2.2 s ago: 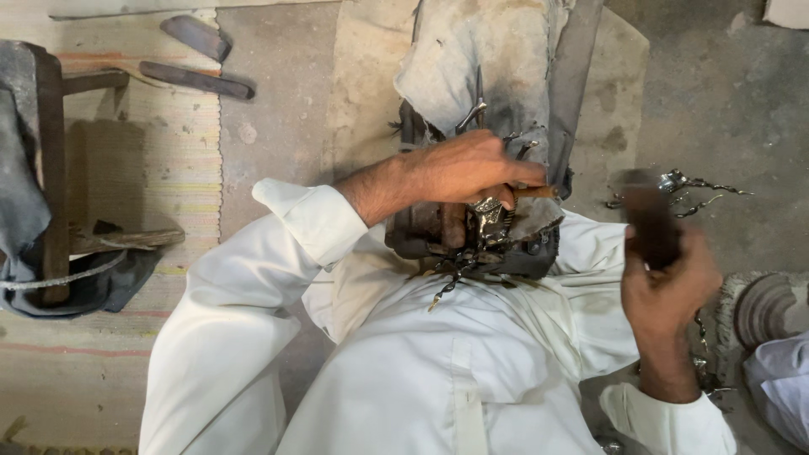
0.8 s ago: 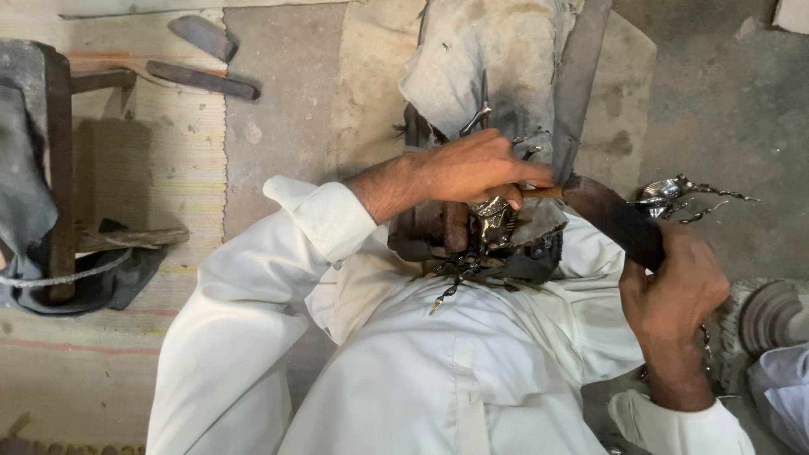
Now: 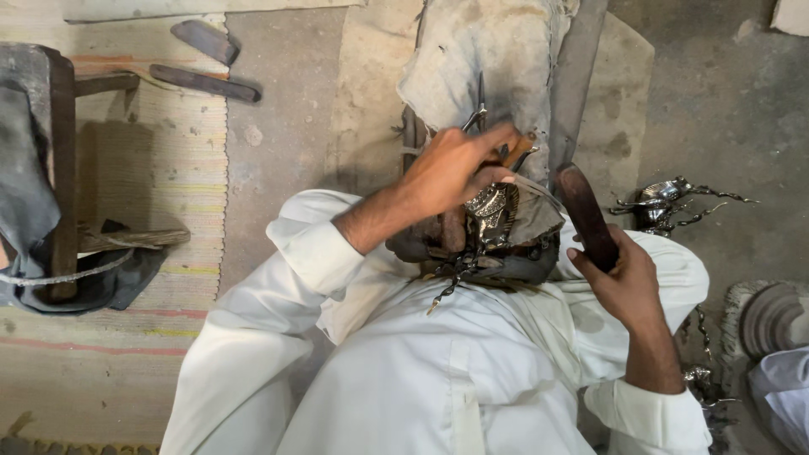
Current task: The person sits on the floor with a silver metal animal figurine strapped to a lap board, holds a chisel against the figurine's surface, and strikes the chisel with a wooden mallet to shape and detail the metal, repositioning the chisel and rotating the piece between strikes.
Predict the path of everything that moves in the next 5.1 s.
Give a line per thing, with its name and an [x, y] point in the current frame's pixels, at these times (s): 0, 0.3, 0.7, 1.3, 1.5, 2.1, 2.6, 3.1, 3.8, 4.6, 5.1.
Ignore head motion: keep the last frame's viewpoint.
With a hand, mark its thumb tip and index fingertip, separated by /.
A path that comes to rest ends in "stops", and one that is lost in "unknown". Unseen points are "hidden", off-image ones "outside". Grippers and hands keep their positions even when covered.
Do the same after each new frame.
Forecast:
dark wooden mallet stick: [592, 225] [602, 194] [618, 152] [628, 154] [625, 177] [618, 166] [641, 152] [625, 173] [627, 172] [646, 172] [623, 202]
left hand: [513, 173]/[515, 140] [512, 176]/[509, 145] [507, 173]/[502, 145] [505, 174]/[505, 141] [509, 173]/[507, 138] [508, 178]/[504, 150] [510, 180]/[508, 149] [508, 177]/[513, 144] [513, 185]/[521, 153] [512, 187]/[520, 157] [511, 190]/[522, 161]
right hand: [570, 254]/[585, 241] [582, 214]/[607, 205] [619, 168]/[631, 160] [622, 174]/[639, 159] [625, 192]/[632, 167] [621, 173]/[630, 166] [614, 165]/[635, 153] [629, 187]/[637, 171] [634, 184]/[643, 180] [623, 191]/[647, 190] [620, 211]/[629, 196]

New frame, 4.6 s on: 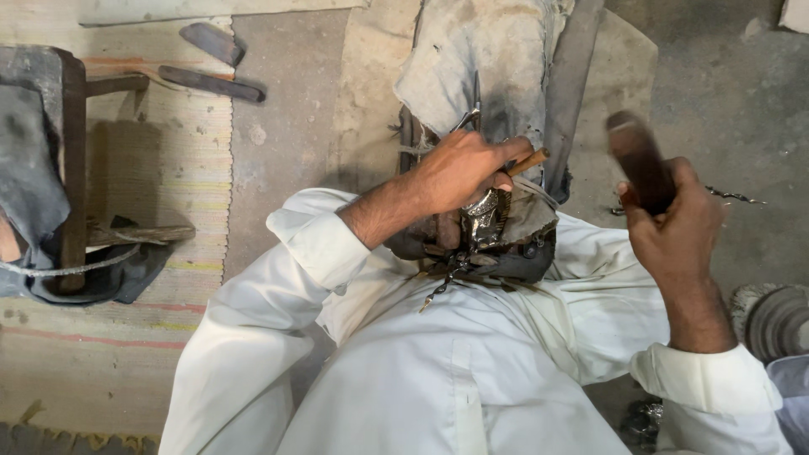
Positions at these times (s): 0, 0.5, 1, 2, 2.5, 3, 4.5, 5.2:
dark wooden mallet stick: [647, 172] [624, 203] [633, 205] [623, 207] [607, 217] [565, 249] [627, 249] [566, 233]
small orange-brown chisel: [523, 164] [521, 167] [523, 181] [528, 179] [527, 172] [527, 197] [527, 193] [439, 161]
left hand: [511, 186]/[519, 157] [509, 189]/[519, 160] [510, 197]/[526, 168] [512, 194]/[527, 165] [514, 196]/[530, 167] [505, 208]/[529, 186] [507, 207]/[529, 182] [454, 185]/[448, 155]
right hand: [624, 191]/[648, 190] [621, 211]/[630, 196] [627, 216]/[640, 211] [623, 217]/[639, 206] [584, 247]/[601, 233] [542, 268]/[570, 254] [592, 256]/[625, 241] [544, 265]/[558, 248]

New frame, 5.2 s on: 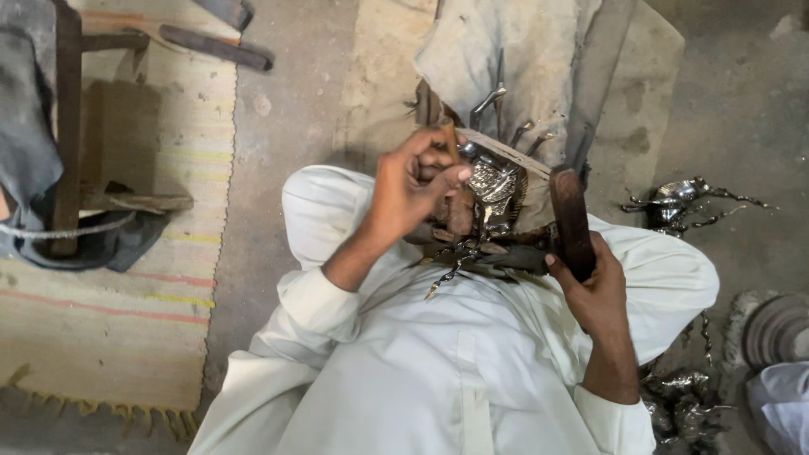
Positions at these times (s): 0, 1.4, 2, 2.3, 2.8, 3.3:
dark wooden mallet stick: [573, 227] [598, 110] [603, 104] [615, 108] [589, 132] [567, 127]
small orange-brown chisel: [451, 144] [467, 151] [481, 149] [480, 153] [467, 176] [468, 172]
left hand: [465, 170]/[460, 139] [481, 169]/[476, 148] [481, 170]/[482, 145] [484, 171]/[479, 145] [492, 174]/[473, 157] [495, 171]/[476, 156]
right hand: [549, 259]/[564, 241] [654, 129]/[621, 90] [666, 134]/[649, 95] [664, 127]/[662, 112] [650, 128]/[630, 100] [652, 125]/[625, 92]

